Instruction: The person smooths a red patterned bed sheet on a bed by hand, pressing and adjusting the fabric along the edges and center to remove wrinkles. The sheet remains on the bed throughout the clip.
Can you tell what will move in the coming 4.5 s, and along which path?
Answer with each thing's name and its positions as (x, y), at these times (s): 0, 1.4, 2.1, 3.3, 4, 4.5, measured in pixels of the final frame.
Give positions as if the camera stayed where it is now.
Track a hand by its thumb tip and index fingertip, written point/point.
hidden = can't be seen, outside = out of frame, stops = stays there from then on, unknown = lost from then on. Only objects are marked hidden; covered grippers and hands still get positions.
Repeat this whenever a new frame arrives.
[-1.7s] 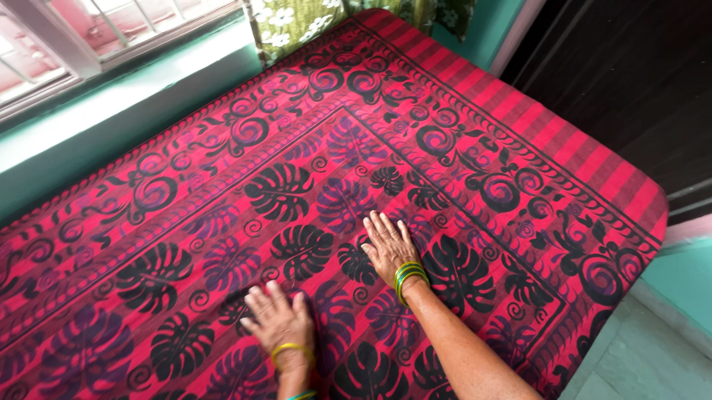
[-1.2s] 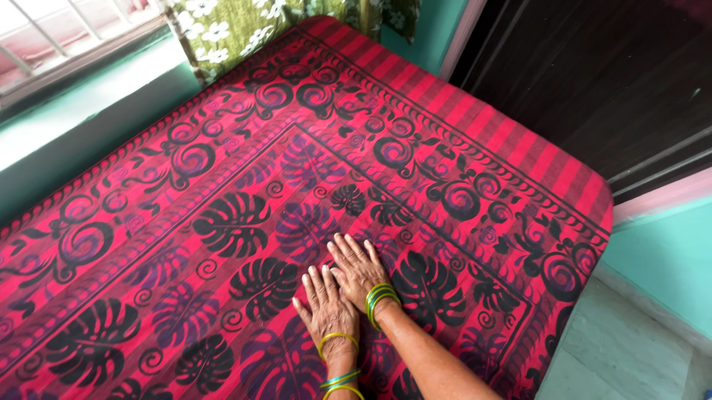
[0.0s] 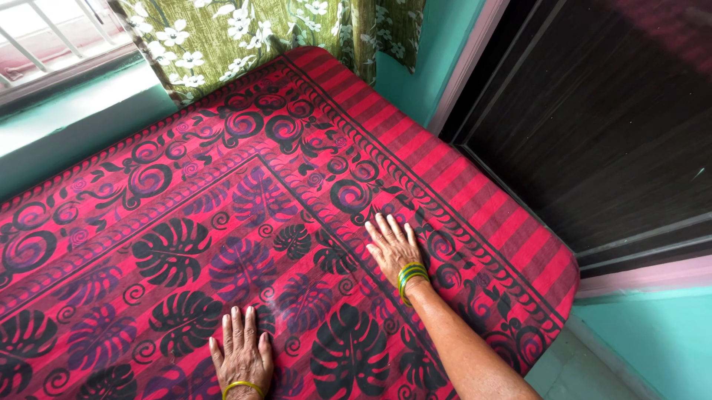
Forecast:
red patterned bed sheet: (256, 256) (310, 200) (275, 213) (323, 205) (316, 200) (312, 216)
left hand: (265, 335)/(249, 308) (392, 228)/(378, 208) (391, 233)/(377, 211) (435, 202)/(412, 187) (433, 205)/(410, 188) (462, 201)/(439, 184)
right hand: (370, 247)/(368, 221) (417, 206)/(418, 184) (449, 187)/(448, 166) (454, 171)/(443, 169) (474, 181)/(459, 196) (482, 192)/(466, 211)

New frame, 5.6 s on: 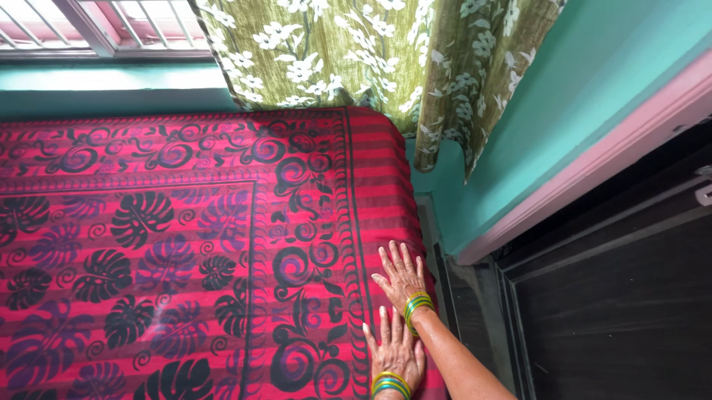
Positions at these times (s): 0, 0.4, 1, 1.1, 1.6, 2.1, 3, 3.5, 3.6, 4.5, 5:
red patterned bed sheet: (200, 256) (190, 254) outside (5, 326) outside outside outside outside outside (14, 286) (14, 279)
left hand: (420, 344)/(407, 309) (419, 343)/(406, 310) (376, 309)/(356, 294) (364, 305)/(341, 291) (350, 317)/(317, 308) (319, 330)/(282, 333) (280, 353)/(246, 364) (276, 353)/(242, 366) (275, 352)/(241, 364) (254, 282)/(222, 289) (213, 280)/(183, 290)
right hand: (375, 278)/(383, 248) (370, 269)/(376, 239) (348, 271)/(351, 240) (347, 270)/(349, 242) (327, 273)/(325, 242) (319, 309)/(294, 298) (305, 305)/(287, 296) (310, 302)/(287, 292) (310, 300)/(284, 291) (245, 280)/(215, 280) (208, 274)/(179, 275)

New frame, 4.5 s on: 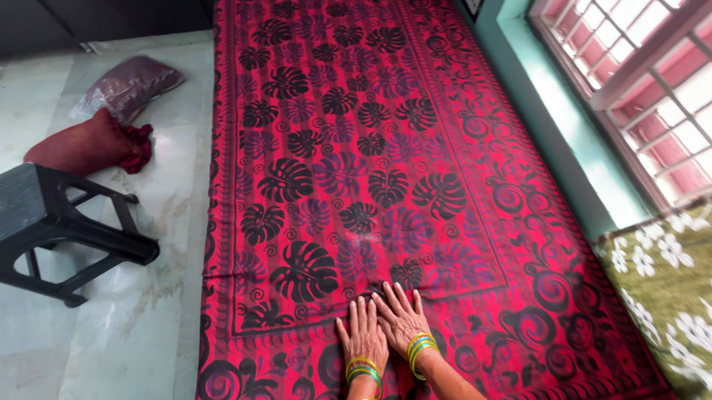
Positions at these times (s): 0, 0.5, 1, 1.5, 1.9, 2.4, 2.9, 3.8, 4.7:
red patterned bed sheet: (350, 167) (355, 163) (352, 153) (362, 166) (361, 162) (348, 191) (357, 223) (360, 246) (360, 257)
left hand: (379, 328)/(369, 302) (375, 292)/(364, 270) (372, 281)/(362, 257) (371, 276)/(359, 254) (373, 277)/(362, 255) (377, 310)/(366, 285) (386, 390)/(378, 360) outside outside
right hand: (380, 322)/(375, 295) (379, 287)/(375, 263) (377, 277)/(372, 253) (387, 286)/(387, 262) (394, 301)/(397, 275) (385, 310)/(385, 283) outside/(386, 370) outside outside

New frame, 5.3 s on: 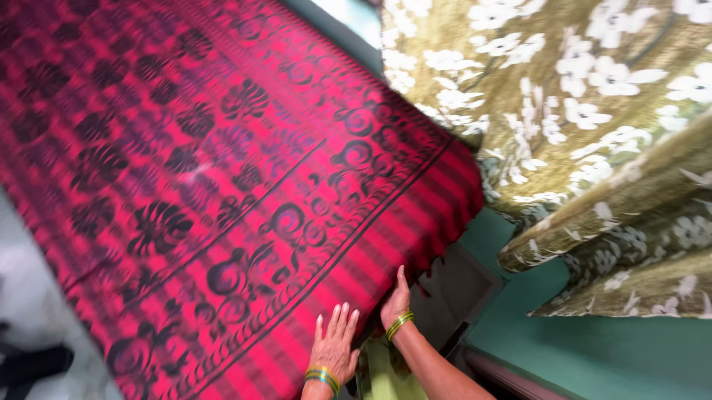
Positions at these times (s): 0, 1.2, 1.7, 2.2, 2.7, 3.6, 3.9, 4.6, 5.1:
red patterned bed sheet: (195, 178) (272, 113) (307, 108) (309, 101) (296, 97) (234, 119) (211, 127) (194, 146) (186, 136)
left hand: (357, 352)/(353, 310) (417, 251)/(434, 233) (430, 245)/(447, 226) (432, 245)/(447, 228) (434, 248)/(447, 230) (447, 242)/(443, 213) (432, 244)/(426, 216) (371, 258)/(355, 234) (328, 276)/(304, 257)
right hand: (402, 268)/(387, 262) (439, 235)/(438, 226) (450, 223)/(425, 220) (460, 227)/(434, 223) (486, 197)/(465, 189) (488, 212)/(480, 210) (453, 206)/(480, 193) (367, 238)/(365, 211) (345, 255)/(338, 228)

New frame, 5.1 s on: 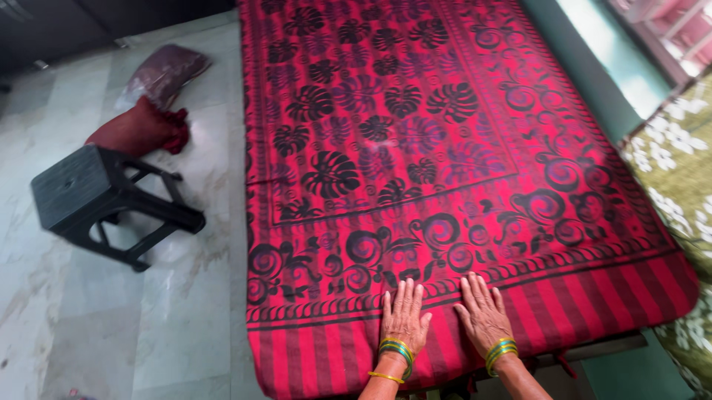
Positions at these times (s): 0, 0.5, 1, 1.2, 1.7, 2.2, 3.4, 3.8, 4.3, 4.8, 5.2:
red patterned bed sheet: (384, 133) (382, 137) (358, 152) (346, 161) (350, 169) (360, 147) (333, 146) (318, 150) (326, 139) (341, 131) (338, 131)
left hand: (430, 315)/(418, 285) (346, 312)/(328, 291) (286, 326)/(256, 317) (276, 332)/(243, 325) (265, 339)/(262, 338) (262, 334)/(277, 332) (267, 353)/(264, 346) (266, 321)/(273, 308) (258, 305)/(283, 302) (245, 289)/(255, 286) (258, 264)/(238, 252)
right hand: (456, 307)/(464, 279) (424, 311)/(424, 282) (323, 339)/(313, 312) (305, 343)/(292, 317) (287, 343)/(271, 322) (271, 341)/(258, 319) (264, 351)/(252, 320) (261, 355)/(250, 322) (271, 353)/(256, 324) (277, 341)/(260, 324) (279, 342)/(262, 325)

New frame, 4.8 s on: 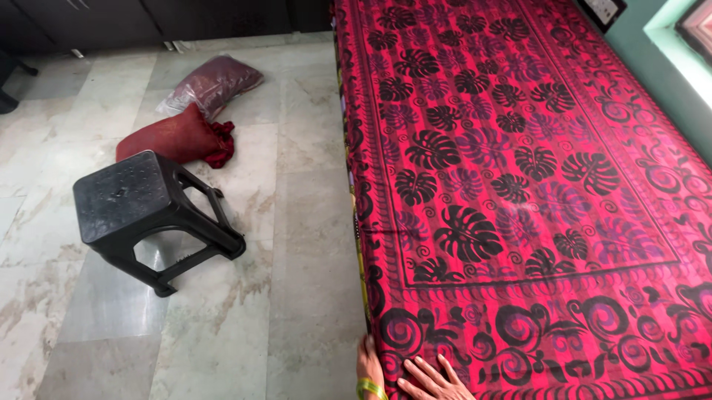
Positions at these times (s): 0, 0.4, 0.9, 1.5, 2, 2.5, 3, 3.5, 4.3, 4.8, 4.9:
red patterned bed sheet: (501, 167) (503, 166) (504, 163) (478, 148) (490, 146) (513, 180) (559, 215) (595, 237) (570, 212) (519, 157) (514, 158)
left hand: (366, 330)/(364, 325) (392, 304)/(368, 287) (389, 309)/(376, 286) (392, 312)/(395, 282) (389, 311)/(400, 280) (418, 286)/(431, 272) (469, 291)/(491, 274) (490, 298)/(513, 284) (503, 303)/(527, 291) (486, 228)/(507, 217) (482, 218)/(501, 204)
right hand: (417, 398)/(401, 377) outside/(401, 378) (403, 320)/(399, 293) (400, 308)/(404, 278) (415, 289)/(434, 268) (430, 304)/(447, 284) (441, 312)/(466, 303) (534, 359)/(567, 367) outside outside outside

